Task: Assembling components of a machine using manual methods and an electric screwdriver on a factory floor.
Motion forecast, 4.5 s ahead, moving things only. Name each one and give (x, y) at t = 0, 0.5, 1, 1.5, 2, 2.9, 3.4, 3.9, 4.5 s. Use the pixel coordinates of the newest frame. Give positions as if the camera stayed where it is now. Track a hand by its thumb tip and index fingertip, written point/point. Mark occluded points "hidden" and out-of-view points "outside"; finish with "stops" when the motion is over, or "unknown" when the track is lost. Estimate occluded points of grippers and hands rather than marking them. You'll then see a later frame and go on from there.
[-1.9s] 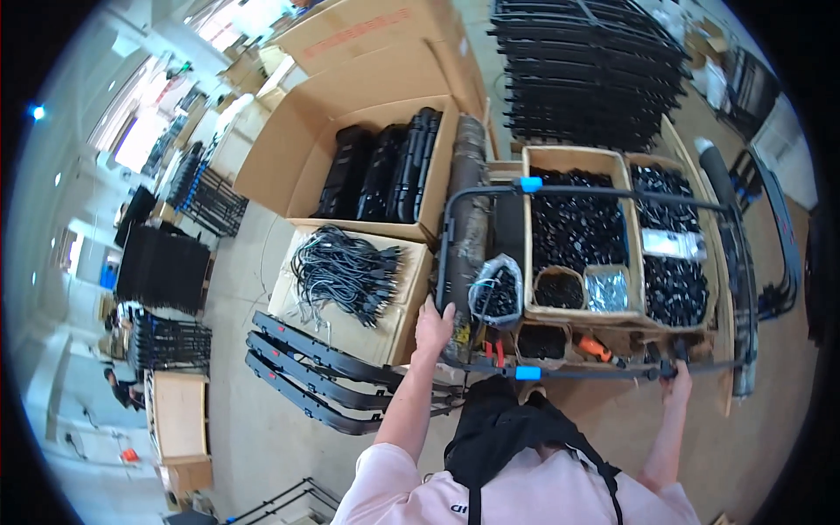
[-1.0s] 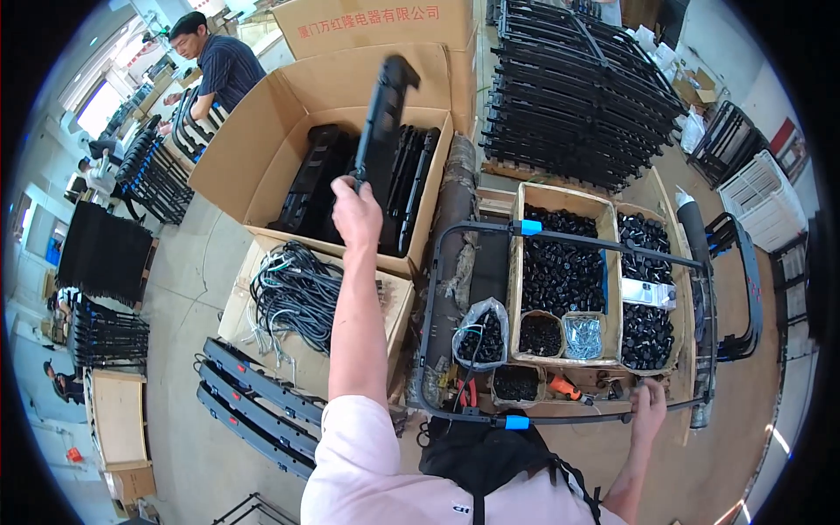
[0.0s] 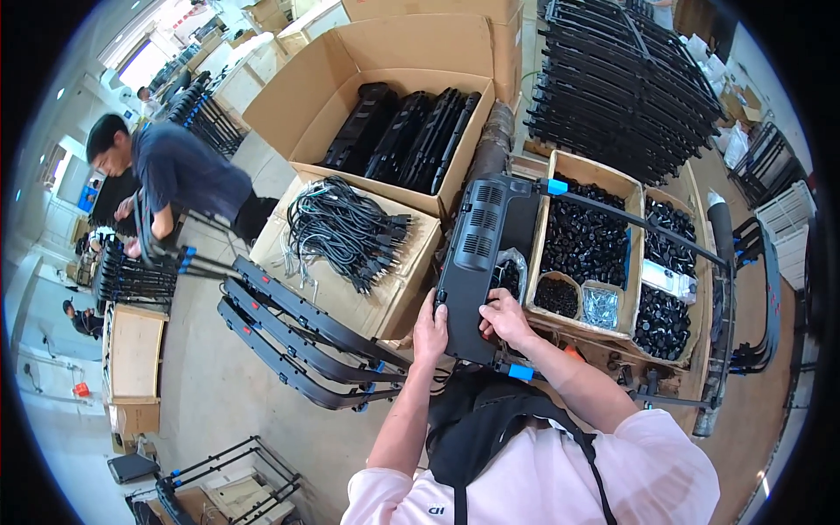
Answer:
orange power screwdriver: (575, 354) (575, 354) (575, 354) (575, 354) (589, 356) (588, 414) (622, 416) (611, 379) (577, 318)
handful of small black screws: hidden hidden hidden hidden (523, 344) (525, 348) (519, 361) (494, 403) (501, 321)
left hand: (442, 308)/(432, 291) (439, 338)/(436, 333) (531, 356)/(532, 349) (528, 359)/(527, 336) (531, 354)/(530, 345) (530, 334)/(536, 335) (522, 348)/(529, 351) (495, 383)/(501, 388) (490, 296)/(505, 297)
right hand: (482, 307)/(485, 298) (532, 320)/(529, 319) (554, 400)/(551, 406) (570, 368)/(562, 369) (582, 350)/(580, 353) (580, 415)/(576, 406) (582, 421)/(594, 394) (579, 386)/(583, 357) (554, 325)/(563, 286)

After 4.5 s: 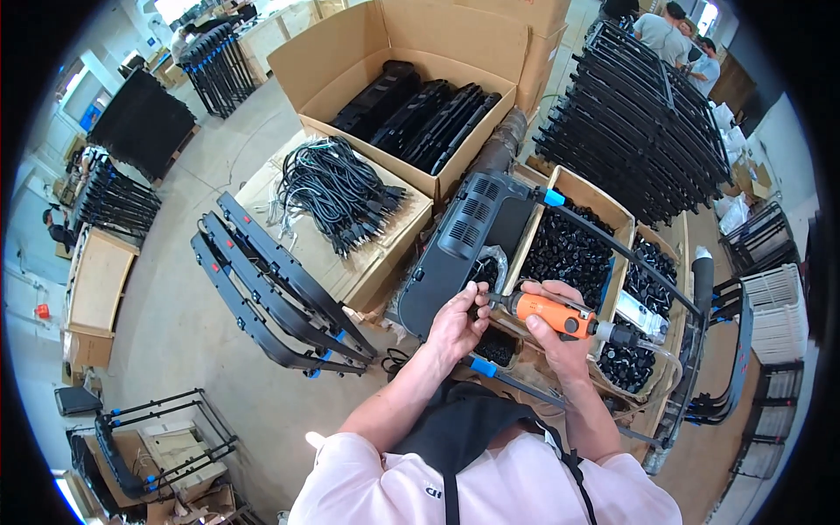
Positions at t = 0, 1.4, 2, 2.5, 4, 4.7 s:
orange power screwdriver: (556, 315) hidden (470, 208) (454, 214) (578, 361) (519, 387)
handful of small black screws: (474, 311) hidden hidden hidden (470, 367) (454, 375)
left hand: (469, 283)/(483, 289) (439, 252)/(432, 242) (438, 252)/(434, 243) (440, 252)/(436, 245) (475, 342)/(482, 345) (455, 349)/(464, 358)

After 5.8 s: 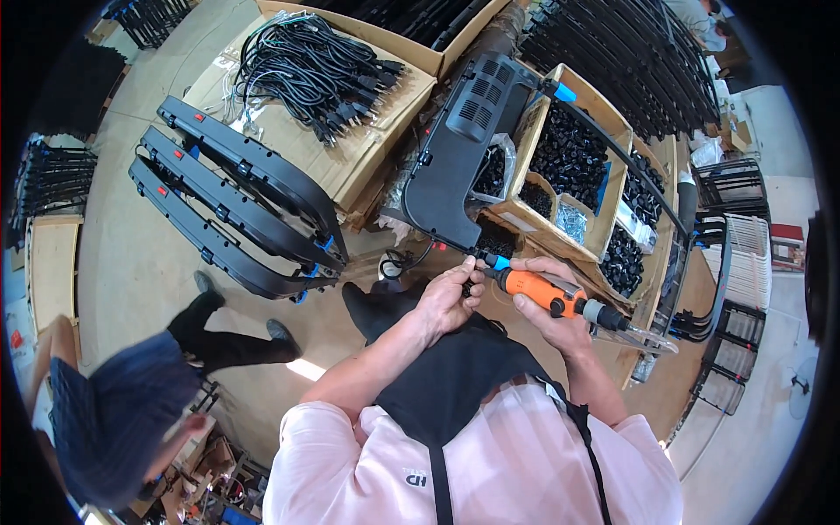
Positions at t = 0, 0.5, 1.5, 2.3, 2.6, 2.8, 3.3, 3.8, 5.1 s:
orange power screwdriver: (546, 293) (528, 265) (528, 266) (498, 249) (487, 245) (480, 245) (479, 238) (493, 232) (517, 198)
handful of small black screws: (467, 287) (467, 293) (446, 271) (443, 262) (442, 268) (444, 273) (437, 272) (431, 269) (436, 223)
left hand: (469, 256)/(481, 266) (470, 268)/(486, 273) (443, 244)/(454, 249) (432, 234)/(451, 237) (435, 245)/(450, 247) (436, 248)/(451, 250) (435, 246)/(447, 253) (428, 242)/(440, 239) (430, 193)/(442, 197)
right hand: (517, 301)/(527, 267) (499, 271)/(504, 238) (498, 277)/(504, 239) (469, 258)/(469, 223) (458, 254)/(457, 219) (455, 255)/(451, 223) (452, 252)/(449, 226) (462, 246)/(462, 209) (487, 212)/(494, 170)

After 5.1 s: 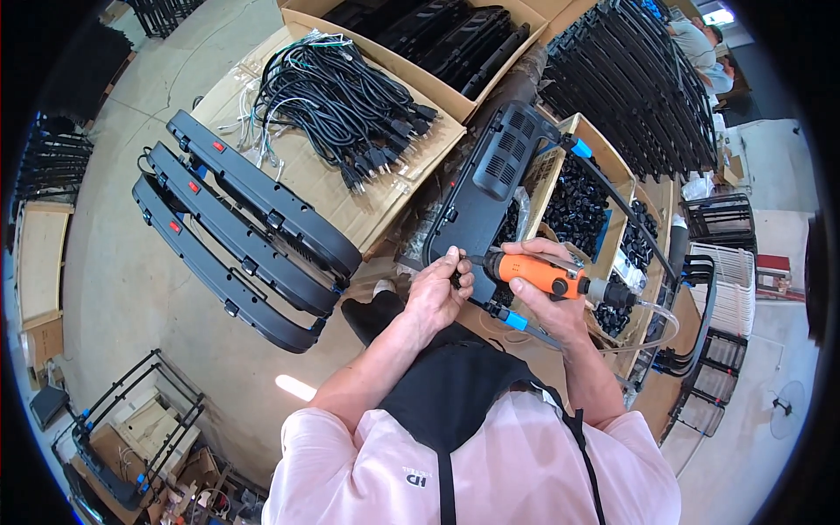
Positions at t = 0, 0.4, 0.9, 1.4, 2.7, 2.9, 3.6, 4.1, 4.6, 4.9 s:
orange power screwdriver: (543, 276) (526, 254) (487, 241) (499, 236) (634, 149) (622, 131) (599, 125) (618, 125) (603, 109) (587, 99)
handful of small black screws: (455, 278) (463, 283) (453, 289) (442, 287) (566, 207) (560, 209) (548, 179) (547, 151) (553, 156) (550, 171)
left hand: (452, 249)/(463, 254) (456, 253)/(471, 261) (455, 261)/(465, 269) (441, 255)/(453, 265) (566, 185)/(574, 194) (565, 187)/(571, 195) (551, 157)/(555, 163) (537, 128)/(547, 130) (545, 137)/(558, 140) (552, 150)/(562, 153)
right hand: (515, 286)/(525, 247) (493, 264)/(504, 225) (460, 249)/(462, 222) (468, 250)/(474, 212) (618, 145)/(623, 130) (607, 128)/(610, 115) (582, 128)/(584, 117) (601, 124)/(603, 106) (585, 108)/(590, 92) (570, 101)/(573, 84)

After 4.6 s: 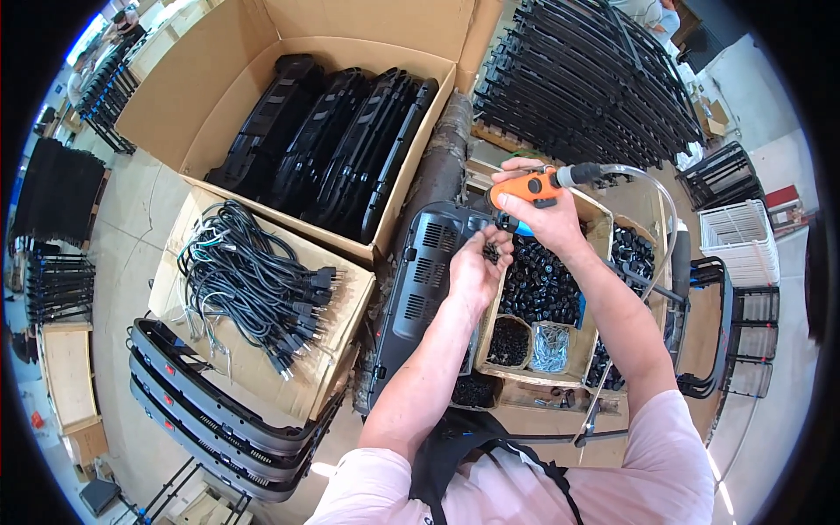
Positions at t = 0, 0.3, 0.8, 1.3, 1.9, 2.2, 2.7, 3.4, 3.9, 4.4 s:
orange power screwdriver: (529, 188) (507, 178) (496, 177) (509, 200) (486, 206) (456, 193) (443, 198) (574, 295) (635, 377) (659, 392)
handful of small black screws: (491, 252) (489, 277) (471, 273) (456, 253) (451, 260) (467, 297) (464, 344) (447, 381) (465, 403) hidden
left hand: (477, 232)/(493, 229) (485, 250)/(500, 247) (460, 244)/(475, 245) (434, 230)/(449, 227) (428, 237)/(447, 231) (452, 277)/(468, 276) (454, 326)/(468, 322) (441, 358)/(461, 358) (473, 384)/(485, 388) (476, 374)/(465, 371)
right hand: (502, 200)/(508, 167) (483, 192)/(486, 162) (471, 197)/(474, 177) (481, 218)/(482, 181) (459, 225)/(460, 186) (431, 216)/(432, 183) (420, 223)/(421, 199) (546, 297)/(560, 257) (618, 374)/(631, 343) (647, 390)/(656, 365)

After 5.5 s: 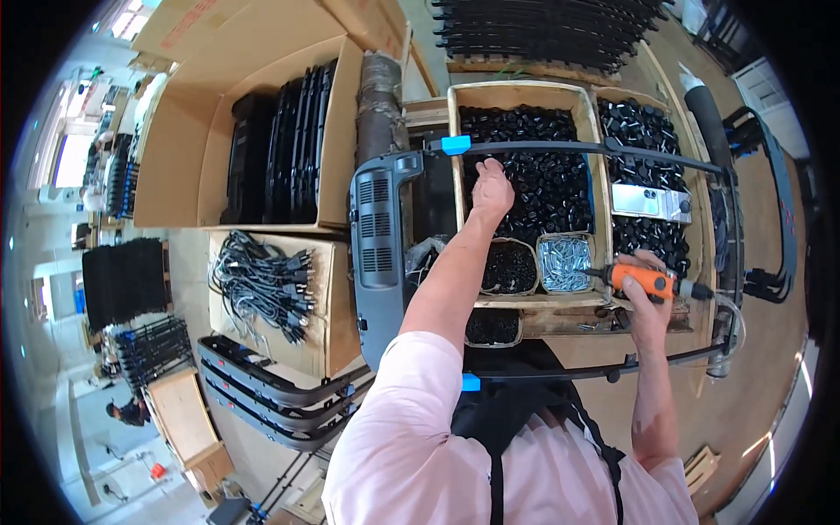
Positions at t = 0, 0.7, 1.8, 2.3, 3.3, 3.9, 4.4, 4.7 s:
black metal tube frame with blue clips: (584, 147) (584, 147) (586, 196) (597, 200) (555, 154) (669, 25) outside outside
black vented plastic cover: (379, 260) (379, 260) (380, 281) (380, 284) (386, 269) (271, 311) (172, 492) (173, 462)
orange power screwdriver: (643, 281) (582, 195) (606, 387) (557, 317) stops
left hand: (498, 178)/(493, 168) (492, 290)/(498, 286) (529, 364)/(503, 366) (527, 358)/(500, 360) (467, 357)/(485, 352) (432, 422)/(444, 397) (248, 520)/(246, 498) (231, 498)/(226, 480)
right hand: (626, 280)/(636, 252) (566, 188)/(576, 179) (619, 371)/(612, 368) (563, 327)/(559, 327) (542, 124)/(550, 121) outside/(646, 15) unknown

